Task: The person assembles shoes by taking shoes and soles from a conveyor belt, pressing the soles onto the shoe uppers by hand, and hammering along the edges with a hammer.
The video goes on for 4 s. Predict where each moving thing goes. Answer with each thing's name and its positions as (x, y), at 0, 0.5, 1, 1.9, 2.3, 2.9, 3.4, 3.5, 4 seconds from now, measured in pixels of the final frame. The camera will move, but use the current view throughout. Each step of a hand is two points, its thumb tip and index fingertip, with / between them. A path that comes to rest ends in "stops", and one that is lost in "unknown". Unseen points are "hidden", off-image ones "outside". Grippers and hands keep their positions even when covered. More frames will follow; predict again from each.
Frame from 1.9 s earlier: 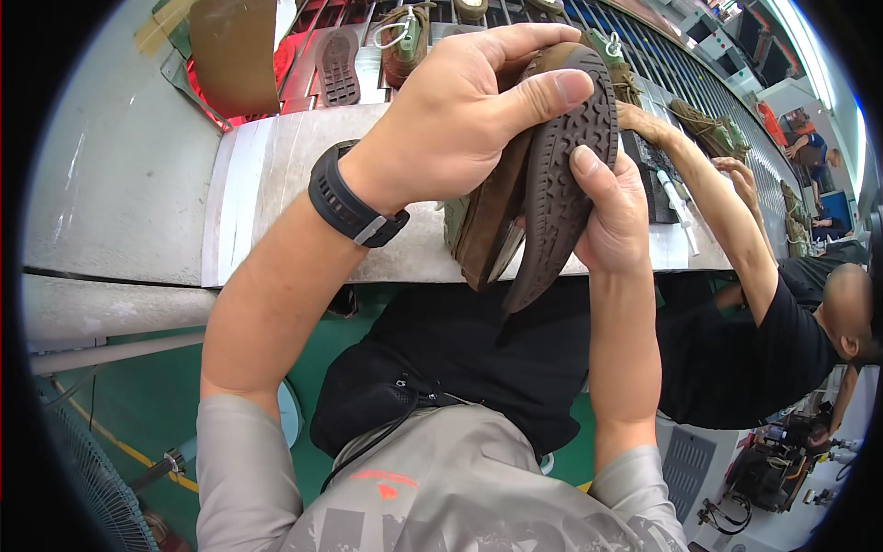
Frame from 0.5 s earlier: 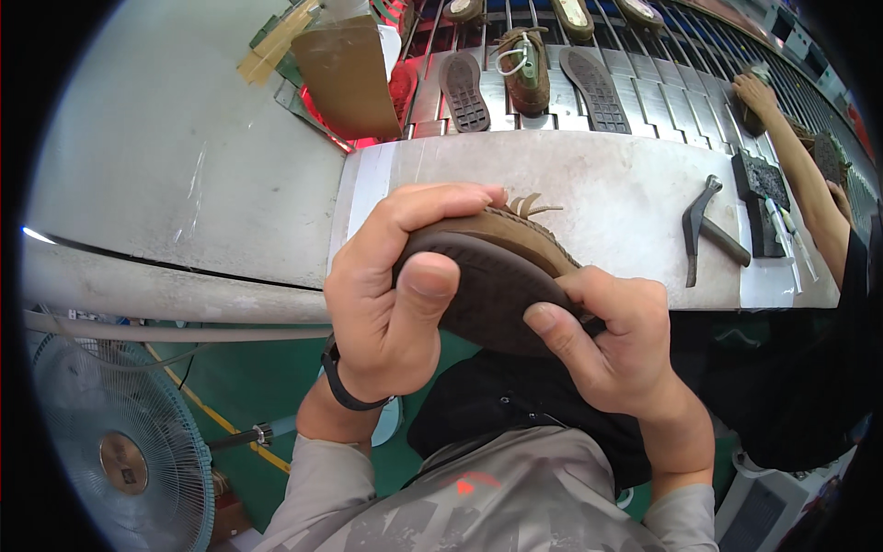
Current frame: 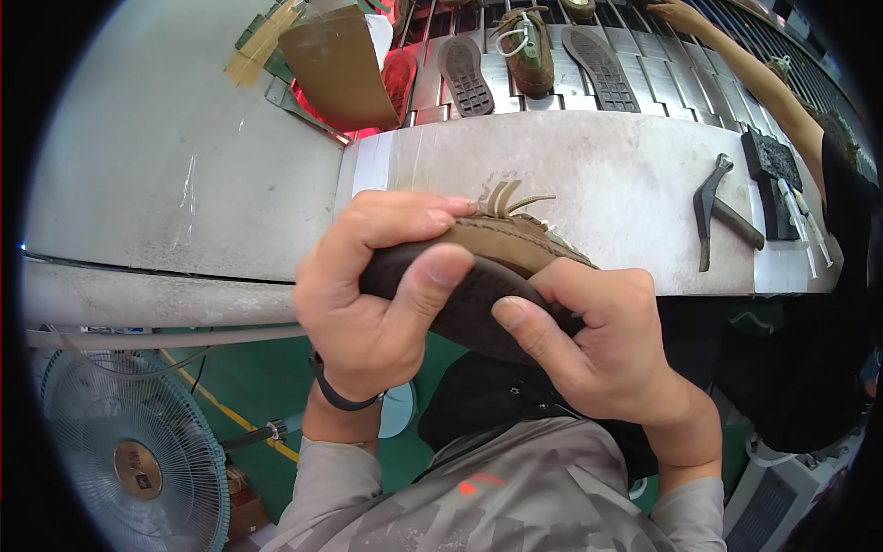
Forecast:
brown suede shoe upper: (504, 241) (568, 205) (568, 205) (573, 205) (590, 135) (614, 141) (621, 142) (622, 140) (637, 128)
dark brown rubber sole: (476, 304) (544, 268) (544, 267) (619, 268) (660, 206) (649, 188) (647, 184) (646, 182) (671, 154)
left hand: (446, 239)/(443, 223) (513, 275)/(503, 228) (524, 259)/(514, 229) (628, 166)/(632, 112) (609, 152)/(608, 48) (625, 302)/(652, 78) (640, 301)/(664, 82) (639, 290)/(657, 80) (672, 221)/(652, 61)
right hand: (500, 305)/(533, 304) (577, 272)/(597, 251) (581, 255)/(604, 241) (690, 253)/(709, 216) (615, 236)/(706, 198) (592, 228)/(644, 182) (597, 228)/(642, 176) (599, 229)/(641, 176) (602, 217)/(648, 163)

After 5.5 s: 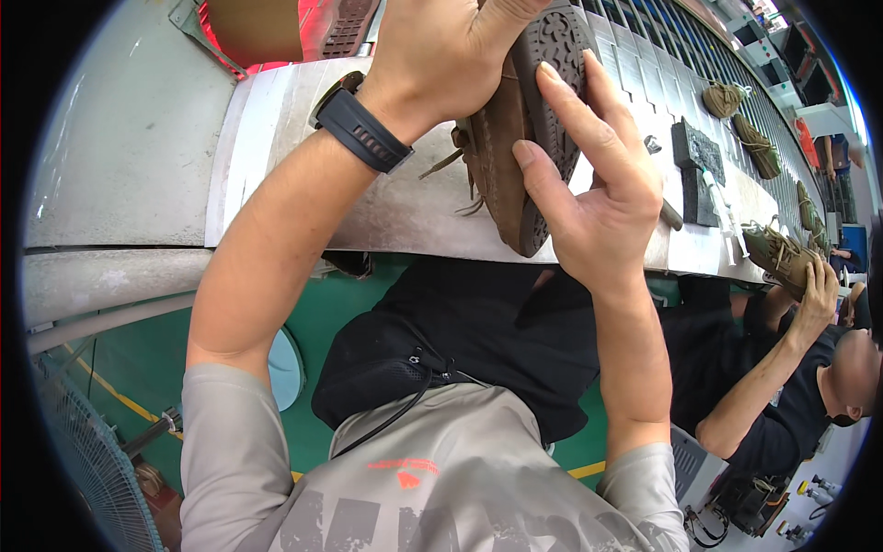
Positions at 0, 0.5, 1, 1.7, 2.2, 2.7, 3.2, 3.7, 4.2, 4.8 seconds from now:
brown suede shoe upper: (497, 152) (504, 147) (599, 69) (634, 148) (453, 159) (426, 192) (441, 204) (457, 210) (534, 177) (539, 184)
dark brown rubber sole: (555, 117) (557, 123) (588, 137) (602, 189) (467, 234) (430, 244) (449, 246) (482, 241) (556, 189) (560, 200)
left hand: outside/(523, 2) (587, 22)/outside (617, 158)/(620, 17) (627, 196)/(655, 106) (426, 229)/(403, 148) (384, 239)/(365, 195) (414, 242)/(411, 211) (439, 244)/(441, 216) (507, 253)/(517, 166) (510, 253)/(537, 144)
right hand: (529, 145)/(540, 75) (527, 142)/(549, 64) (613, 173)/(652, 110) (590, 208)/(644, 176) (474, 234)/(543, 158) (470, 244)/(486, 200) (476, 239)/(495, 209) (478, 248)/(493, 217) (576, 174)/(611, 114) (575, 121)/(591, 95)

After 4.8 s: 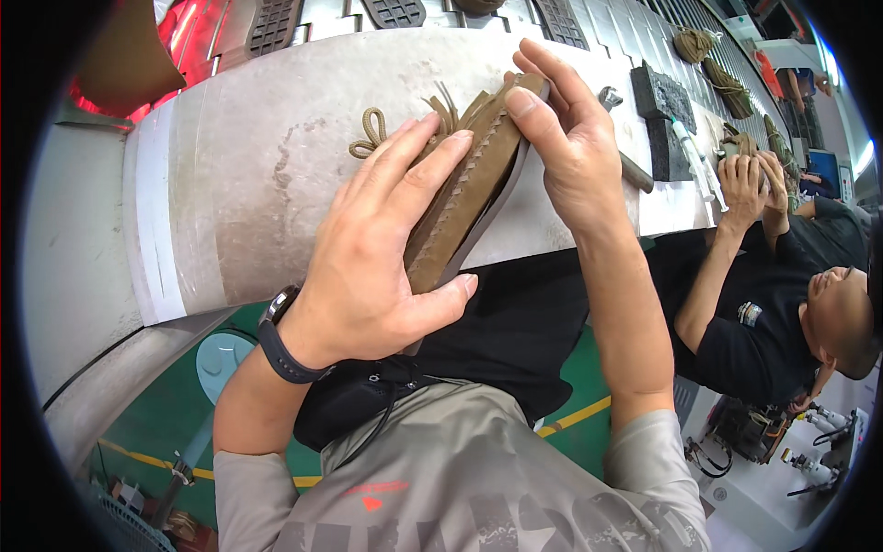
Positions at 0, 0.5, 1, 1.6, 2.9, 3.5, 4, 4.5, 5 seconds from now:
brown suede shoe upper: (469, 179) (458, 182) (462, 196) (446, 210) (380, 193) (443, 240) (449, 243) (447, 245) (447, 210)
dark brown rubber sole: (499, 196) (480, 219) (485, 218) (466, 236) (415, 229) (488, 231) (501, 228) (495, 208) (491, 231)
left hand: (448, 271)/(458, 131) (447, 266)/(453, 127) (449, 269)/(458, 128) (446, 256)/(452, 117) (292, 230)/(320, 156) (445, 50)/(432, 88) (464, 158)/(453, 64) (470, 216)/(466, 70) (478, 246)/(462, 60)
right hand: (506, 90)/(526, 48) (487, 106)/(528, 59) (469, 63)/(487, 84) (459, 89)/(473, 96) (457, 134)/(464, 102) (489, 245)/(515, 254) (494, 243)/(528, 251) (493, 245)/(522, 254) (475, 279)/(524, 269)

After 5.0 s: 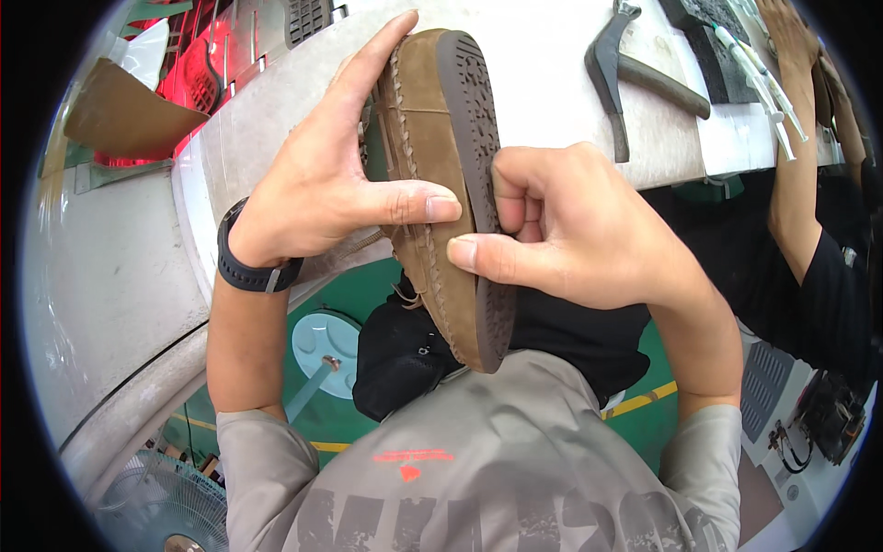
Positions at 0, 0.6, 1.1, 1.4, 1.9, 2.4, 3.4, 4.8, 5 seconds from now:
brown suede shoe upper: (425, 172) (434, 218) (441, 215) (440, 214) (440, 201) (436, 191) (413, 146) (426, 132) (426, 167)
dark brown rubber sole: (483, 186) (488, 204) (485, 181) (459, 142) (493, 196) (496, 198) (457, 133) (454, 107) (463, 146)
cobbler's hammer: (624, 69) (624, 69) (624, 69) (624, 69) (618, 95) (640, 336) (618, 228) outside outside
left hand: (461, 206)/(414, 17) (462, 176)/(411, 38) (447, 163)/(375, 54) (440, 140)/(370, 46) (514, 296)/(498, 191) (518, 229)/(486, 192) (496, 207)/(475, 185) (466, 131)/(358, 15) (429, 124)/(350, 23)
right hand: (471, 244)/(545, 226) (491, 316)/(514, 225) (482, 321)/(509, 231) (466, 322)/(480, 161) (646, 115)/(614, 66) (632, 354)/(616, 302) (533, 245)/(540, 200) outside outside/(410, 19)

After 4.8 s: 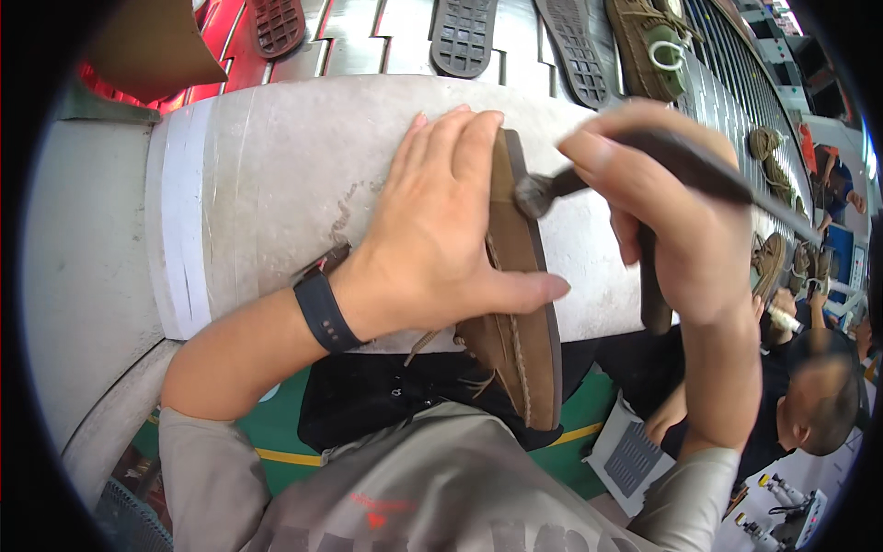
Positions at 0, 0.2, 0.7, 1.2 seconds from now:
brown suede shoe upper: (508, 269) (494, 297) (588, 502) (548, 470)
dark brown rubber sole: (542, 262) (531, 293) (634, 483) (586, 457)
cobbler's hammer: (655, 172) (646, 218) (687, 483) outside
left hand: (528, 271)/(499, 106) (506, 256)/(486, 108) (557, 472)/(776, 475) (536, 447)/(646, 473)
right hand: (588, 148)/(570, 154) (592, 183)/(571, 185) (709, 450)/(707, 381) outside/(657, 504)

